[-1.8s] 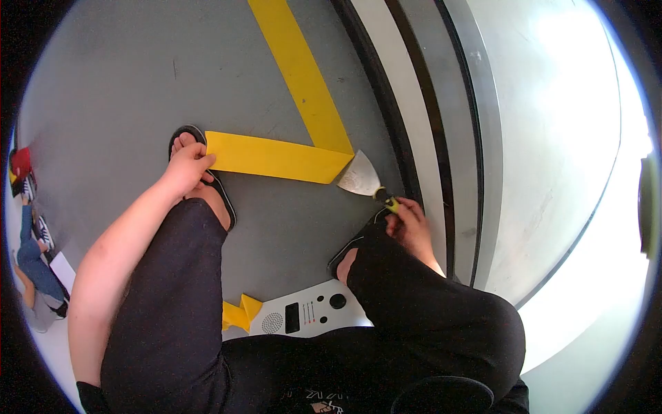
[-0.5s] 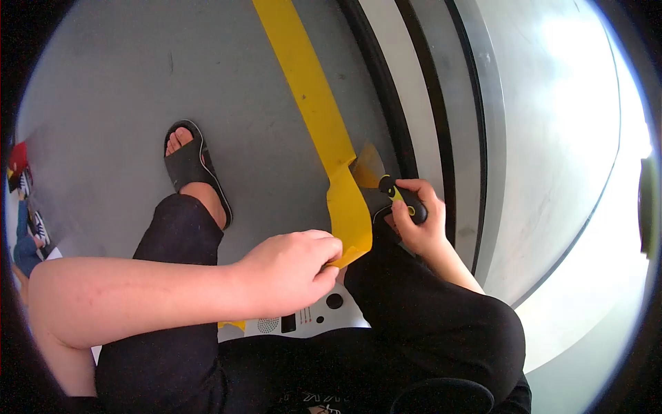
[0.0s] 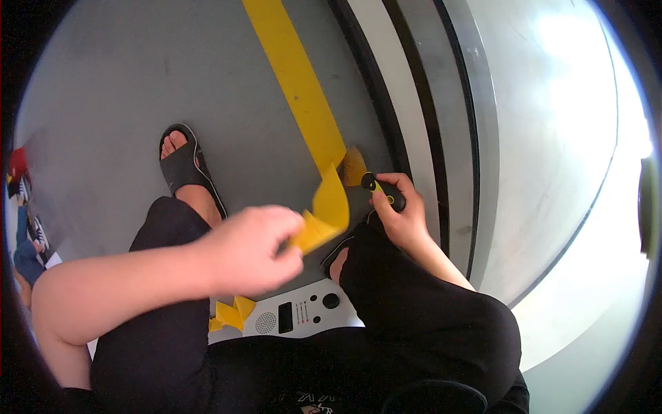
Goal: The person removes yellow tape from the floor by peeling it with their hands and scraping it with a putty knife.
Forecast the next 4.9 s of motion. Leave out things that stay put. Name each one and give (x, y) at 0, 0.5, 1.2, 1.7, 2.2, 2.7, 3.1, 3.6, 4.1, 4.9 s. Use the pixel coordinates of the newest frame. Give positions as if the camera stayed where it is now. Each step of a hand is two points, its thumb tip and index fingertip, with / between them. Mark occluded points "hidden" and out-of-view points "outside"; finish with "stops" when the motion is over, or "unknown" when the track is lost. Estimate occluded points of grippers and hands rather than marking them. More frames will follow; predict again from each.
putty knife with black and yellow handle: (368, 180) (370, 179) (382, 183) (386, 187) (370, 182) (370, 182) (369, 181) (382, 180) (376, 183) (322, 213)
long strip of yellow tape: (331, 205) (263, 156) (263, 157) (262, 157) (262, 158) (262, 158) (262, 156) (261, 158) (261, 157) (347, 207)
left hand: (293, 249)/(289, 241) (193, 160)/(192, 162) (193, 164)/(190, 167) (192, 164)/(188, 168) (191, 167)/(187, 171) (191, 166)/(189, 169) (191, 166)/(188, 170) (190, 166)/(188, 170) (190, 165)/(188, 169) (343, 277)/(340, 265)
right hand: (379, 194)/(385, 181) (400, 194)/(393, 185) (407, 193)/(393, 192) (407, 197)/(391, 194) (400, 198)/(385, 213) (398, 196)/(381, 213) (397, 193)/(380, 211) (402, 191)/(384, 205) (399, 196)/(396, 187) (330, 233)/(334, 228)

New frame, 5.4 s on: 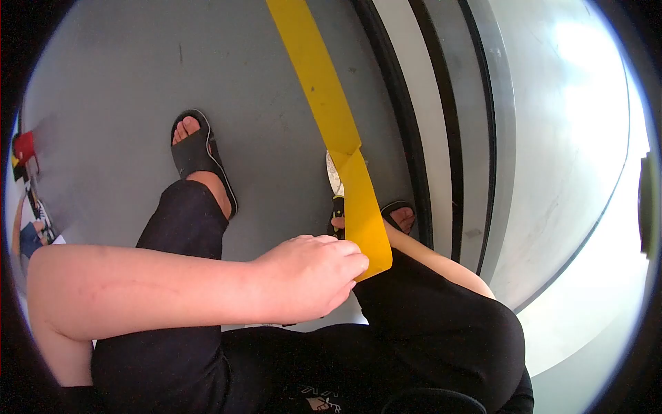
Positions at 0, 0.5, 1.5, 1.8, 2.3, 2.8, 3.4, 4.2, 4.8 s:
putty knife with black and yellow handle: (338, 194) (335, 209) (388, 180) (390, 181) (388, 176) (379, 173) (375, 162) (358, 161) (374, 168)
long strip of yellow tape: (364, 212) (361, 208) (274, 140) (273, 139) stops
left hand: (347, 285)/(349, 274) (345, 277)/(344, 269) (199, 136)/(197, 129) unknown
right hand: (332, 224)/(336, 221) (334, 229)/(338, 222) (413, 201)/(413, 195) (412, 201)/(413, 196) (414, 199)/(414, 195) (403, 200)/(402, 195) (382, 184)/(398, 160) (365, 188)/(375, 164) (380, 191)/(392, 170)

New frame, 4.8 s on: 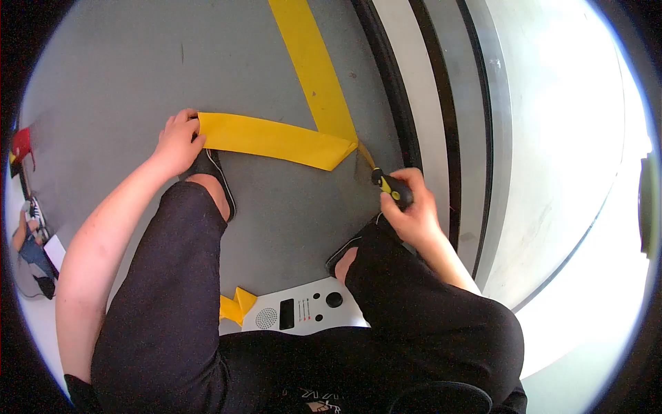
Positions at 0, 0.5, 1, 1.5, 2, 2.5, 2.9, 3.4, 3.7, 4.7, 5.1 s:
putty knife with black and yellow handle: (378, 175) (365, 191) (351, 197) (346, 213) (344, 191) (336, 214) (339, 200) (338, 208) (338, 203) (338, 191) (334, 191)
left hand: (198, 136)/(195, 130) (198, 136)/(198, 125) (205, 165)/(183, 115) (211, 180)/(178, 123) (209, 177)/(177, 123) (207, 178)/(177, 122) (208, 178)/(177, 123) (209, 178)/(179, 124) (197, 153)/(186, 107) (168, 106)/(144, 23) (184, 114)/(149, 23)
right hand: (384, 197)/(395, 177) (370, 222)/(381, 214) (351, 223)/(355, 226) (343, 244)/(347, 238) (341, 225)/(343, 224) (335, 237)/(338, 235) (338, 227)/(340, 222) (335, 236)/(338, 232) (335, 233)/(340, 227) (337, 221)/(339, 216) (334, 215)/(337, 213)

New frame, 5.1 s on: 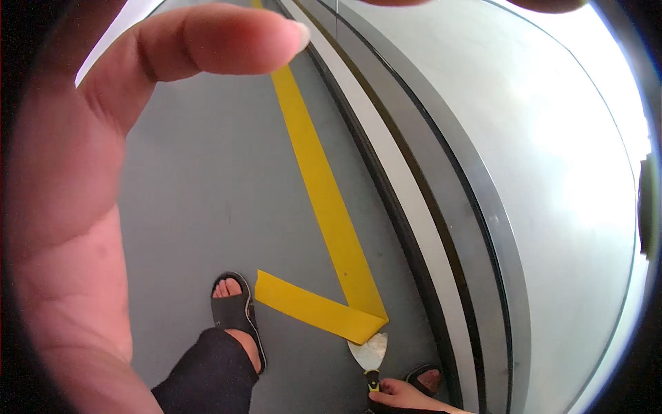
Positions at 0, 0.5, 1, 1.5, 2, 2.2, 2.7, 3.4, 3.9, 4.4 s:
putty knife with black and yellow handle: (371, 369) (369, 366) (368, 361) (364, 357) (368, 359) (366, 356) (371, 358) (371, 356) (358, 370) (369, 349)
left hand: (245, 310)/(216, 208) (291, 351)/(250, 186) (247, 317)/(241, 273) (253, 325)/(233, 272) stops
right hand: (371, 391)/(373, 388) (367, 387)/(372, 383) (365, 382)/(369, 379) (364, 378)/(367, 376) (365, 383)/(369, 380) (367, 380)/(369, 376) (366, 382)/(369, 379) (362, 383)/(362, 383) (355, 395)/(357, 390) (364, 380)/(366, 374)

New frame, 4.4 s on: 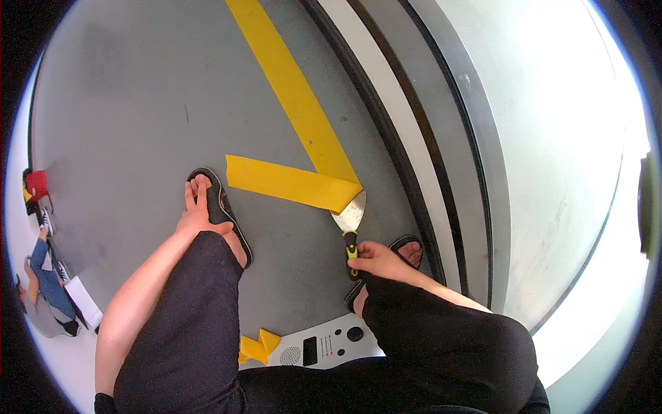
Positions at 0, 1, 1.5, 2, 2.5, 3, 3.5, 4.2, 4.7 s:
putty knife with black and yellow handle: (350, 232) (370, 230) (388, 230) (375, 225) (346, 246) (350, 232) (343, 259) (347, 254) (342, 251)
right hand: (349, 268)/(350, 261) (385, 255)/(389, 250) (401, 241)/(406, 243) (392, 240)/(395, 240) (352, 265)/(359, 268) (349, 262)/(353, 265) (348, 280)/(356, 281) (351, 281)/(354, 275) (350, 277)/(353, 272)

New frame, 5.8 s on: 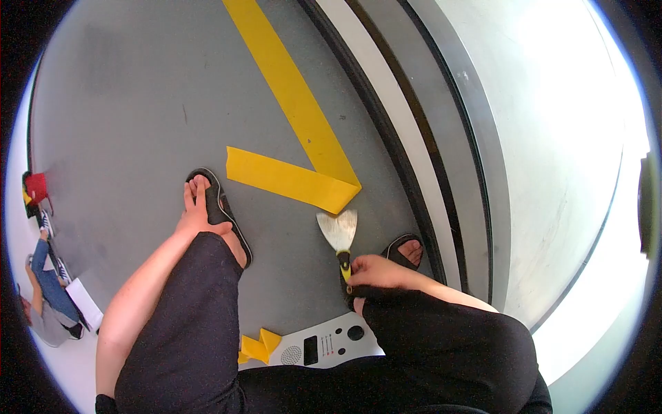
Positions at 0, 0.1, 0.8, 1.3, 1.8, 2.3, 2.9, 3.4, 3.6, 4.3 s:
putty knife with black and yellow handle: (342, 252) (347, 229) (345, 249) (351, 236) (354, 234) (348, 235) (347, 233) (347, 232) (347, 234) (347, 225)
left hand: (225, 228)/(196, 176) (225, 228)/(196, 176) (224, 228)/(195, 176) (358, 409)/(397, 338) (421, 408)/(425, 366) (442, 401)/(426, 401) (401, 411)/(426, 391) (298, 409)/(322, 393) (230, 301)/(254, 273) (231, 220)/(221, 178)
right hand: (349, 278)/(353, 271) (350, 265)/(353, 260) (352, 277)/(353, 271) (354, 266)/(355, 261) (358, 266)/(356, 258) (351, 266)/(353, 259) (350, 264)/(351, 258) (351, 265)/(353, 258) (350, 265)/(352, 256) (346, 255)/(348, 250)

